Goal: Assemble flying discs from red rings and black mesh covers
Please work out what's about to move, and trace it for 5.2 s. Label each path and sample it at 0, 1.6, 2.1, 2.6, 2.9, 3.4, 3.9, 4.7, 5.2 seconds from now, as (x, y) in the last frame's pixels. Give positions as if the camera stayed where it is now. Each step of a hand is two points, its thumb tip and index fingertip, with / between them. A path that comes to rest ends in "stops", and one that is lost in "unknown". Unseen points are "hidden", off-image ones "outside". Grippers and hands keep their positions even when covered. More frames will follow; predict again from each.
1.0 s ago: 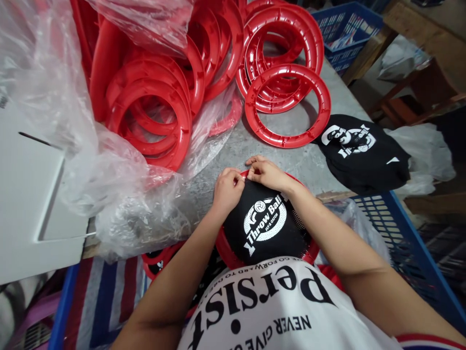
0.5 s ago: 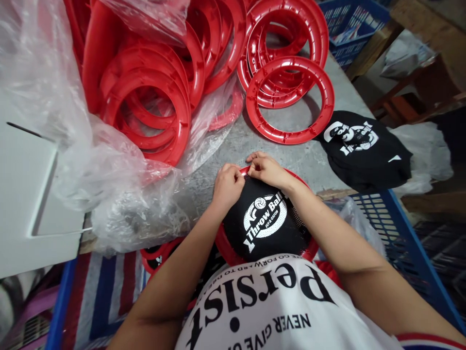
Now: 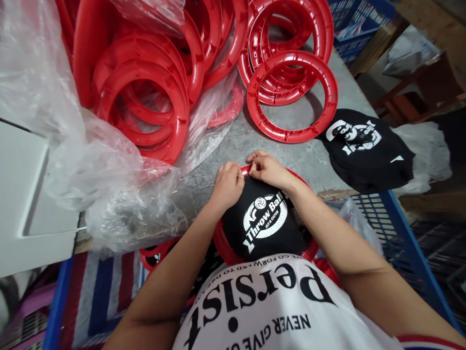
red ring with black mesh cover: (265, 221) (261, 225) (256, 204) (258, 199) (258, 199) (258, 199) (258, 199) (257, 188) (255, 196)
red plastic ring: (143, 112) (143, 112) (143, 112) (138, 110) (113, 89) outside (270, 202) (256, 189) (253, 199)
left hand: (239, 176)/(242, 180) (230, 266)/(233, 228) (240, 247)/(236, 210) (183, 159)/(167, 137) (137, 140)/(133, 140) unknown

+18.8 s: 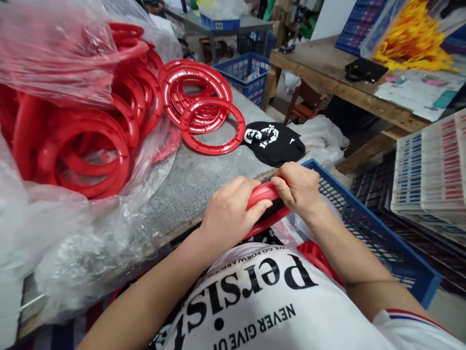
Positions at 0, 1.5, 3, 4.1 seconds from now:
red plastic ring: (262, 197) (263, 198) (258, 201) (261, 210)
left hand: (264, 202)/(262, 189) (250, 225)/(244, 207) (249, 220)/(244, 209) (255, 229)/(249, 213)
right hand: (272, 180)/(277, 186) (322, 154)/(300, 171) (301, 164)/(283, 175) (295, 171)/(283, 186)

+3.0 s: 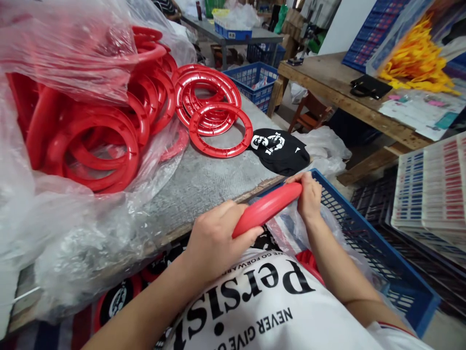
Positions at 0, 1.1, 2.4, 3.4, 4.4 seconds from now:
red ring with black mesh cover: (267, 211) (270, 220) (263, 223) (269, 222) (266, 215)
red plastic ring: (267, 207) (270, 216) (262, 218) (269, 218) (265, 211)
left hand: (258, 226)/(252, 214) (263, 235)/(258, 218) (246, 244)/(242, 220) (246, 250)/(239, 225) (246, 240)/(241, 212)
right hand: (310, 173)/(291, 183) (305, 180)/(291, 194) (314, 171)/(294, 189) (328, 167)/(307, 185) (317, 165)/(299, 181)

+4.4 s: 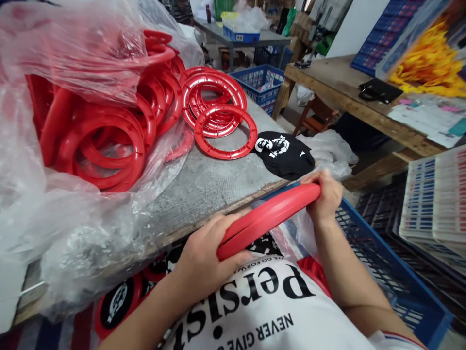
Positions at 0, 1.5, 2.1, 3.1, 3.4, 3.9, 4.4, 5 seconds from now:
red ring with black mesh cover: (269, 222) (265, 232) (271, 234) (279, 231) (285, 234) (290, 217) (276, 228) (293, 218)
red plastic ring: (268, 217) (264, 228) (276, 241) (283, 236) (285, 234) (290, 213) (275, 224) (293, 215)
left hand: (248, 246)/(244, 217) (251, 249)/(247, 236) (265, 262)/(263, 252) (288, 261)/(290, 247) (289, 239)/(283, 240) (263, 233)/(261, 218) (271, 241)/(270, 226) (257, 237)/(256, 224)
right hand: (322, 172)/(303, 187) (306, 188)/(291, 203) (317, 199)/(298, 209) (322, 234)/(309, 227) (279, 219)/(289, 225) (344, 178)/(326, 195) (285, 222)/(285, 209) (355, 183)/(337, 195)

